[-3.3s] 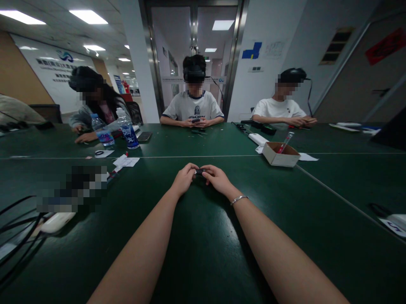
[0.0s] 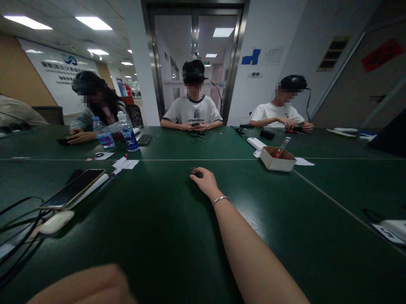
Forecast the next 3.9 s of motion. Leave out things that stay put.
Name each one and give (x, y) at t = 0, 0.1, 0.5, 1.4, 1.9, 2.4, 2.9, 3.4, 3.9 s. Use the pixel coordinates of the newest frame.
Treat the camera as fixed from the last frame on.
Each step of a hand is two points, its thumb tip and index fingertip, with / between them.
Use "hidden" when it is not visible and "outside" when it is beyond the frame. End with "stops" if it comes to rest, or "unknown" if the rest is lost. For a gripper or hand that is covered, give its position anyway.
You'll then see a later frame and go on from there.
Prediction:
right hand: (191, 176)/(191, 172) (191, 176)/(192, 172) (196, 174)/(193, 169) (198, 170)/(198, 166) (197, 173)/(199, 167) (197, 171)/(199, 171) (197, 169)/(199, 170) (197, 170)/(199, 169) (196, 172)/(198, 168)

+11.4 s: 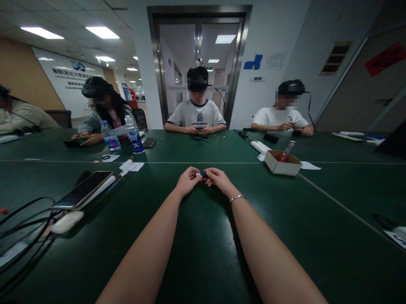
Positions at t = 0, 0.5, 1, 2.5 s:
left hand: (202, 177)/(199, 173) (200, 174)/(199, 176) (198, 171)/(197, 181) (196, 169)/(196, 181)

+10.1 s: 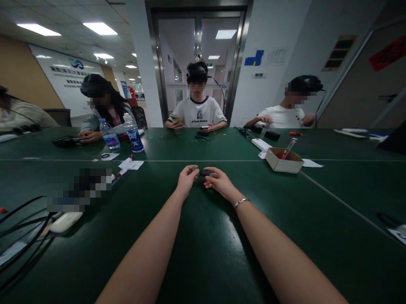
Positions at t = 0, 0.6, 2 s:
left hand: (199, 170)/(198, 167) (202, 174)/(201, 175) (197, 170)/(198, 181)

